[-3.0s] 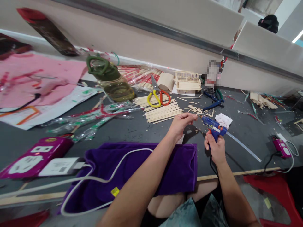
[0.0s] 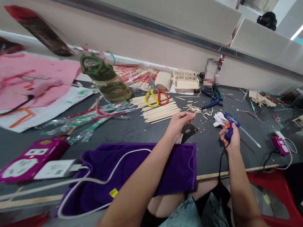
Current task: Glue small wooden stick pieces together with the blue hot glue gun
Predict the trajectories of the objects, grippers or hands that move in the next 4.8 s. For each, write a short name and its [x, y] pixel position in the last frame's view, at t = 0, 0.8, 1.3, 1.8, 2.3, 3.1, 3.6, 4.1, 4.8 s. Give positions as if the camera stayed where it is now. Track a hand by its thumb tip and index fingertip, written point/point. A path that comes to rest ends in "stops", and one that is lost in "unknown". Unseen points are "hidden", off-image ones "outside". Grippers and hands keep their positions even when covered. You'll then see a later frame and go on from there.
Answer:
short wooden stick piece: [205, 117] [205, 117] [204, 117] [200, 116] [198, 116] [198, 117] [198, 117] hidden hidden

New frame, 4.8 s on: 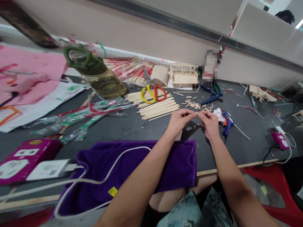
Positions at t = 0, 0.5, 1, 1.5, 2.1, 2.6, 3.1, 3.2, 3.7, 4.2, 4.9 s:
blue hot glue gun: [228, 120] [228, 120] [228, 120] [228, 120] [228, 120] [228, 120] [228, 120] [228, 120] [228, 120] [228, 121] [222, 112]
right hand: [199, 114]/[199, 114] [198, 114]/[199, 114] [198, 114]/[198, 114] [198, 114]/[198, 114] [199, 113]/[199, 114] [197, 114]/[198, 115] [198, 114]/[197, 115] [198, 115]/[198, 115] [206, 115]/[205, 116] [226, 126]/[228, 130] [220, 121]/[223, 118]

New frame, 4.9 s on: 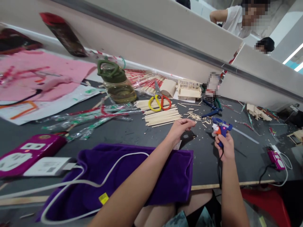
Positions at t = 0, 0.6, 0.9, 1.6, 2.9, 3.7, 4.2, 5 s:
blue hot glue gun: [222, 126] [215, 131] [213, 131] [213, 131] [213, 131] [216, 131] [225, 132] [225, 133]
right hand: [219, 135]/[222, 132] [210, 136]/[208, 134] [207, 138]/[205, 136] [208, 138]/[205, 137] [207, 138]/[205, 137] [211, 137]/[208, 135] [227, 129]/[218, 136] [211, 131]/[209, 132]

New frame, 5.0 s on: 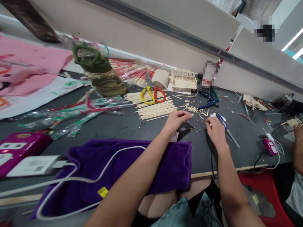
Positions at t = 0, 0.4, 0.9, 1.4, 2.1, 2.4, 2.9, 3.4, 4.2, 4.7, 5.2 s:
left hand: [193, 115]/[192, 116] [193, 115]/[192, 116] [194, 117]/[193, 118] [196, 120]/[194, 121] [196, 121]/[194, 122] [195, 121]/[194, 122] [195, 121]/[194, 122] [195, 119]/[194, 120] stops
right hand: [208, 123]/[206, 123] [199, 119]/[197, 120] [197, 120]/[196, 121] [198, 119]/[197, 121] [199, 119]/[198, 120] [198, 120]/[197, 122] [198, 120]/[197, 122] [196, 121]/[196, 122] [197, 119]/[197, 121] [199, 118]/[202, 124] [200, 117]/[199, 118]

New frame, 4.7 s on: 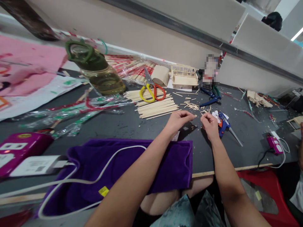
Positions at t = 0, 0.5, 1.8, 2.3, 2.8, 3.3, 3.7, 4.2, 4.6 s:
right hand: [201, 116]/[203, 122] [201, 115]/[201, 115] [198, 118]/[197, 118] stops

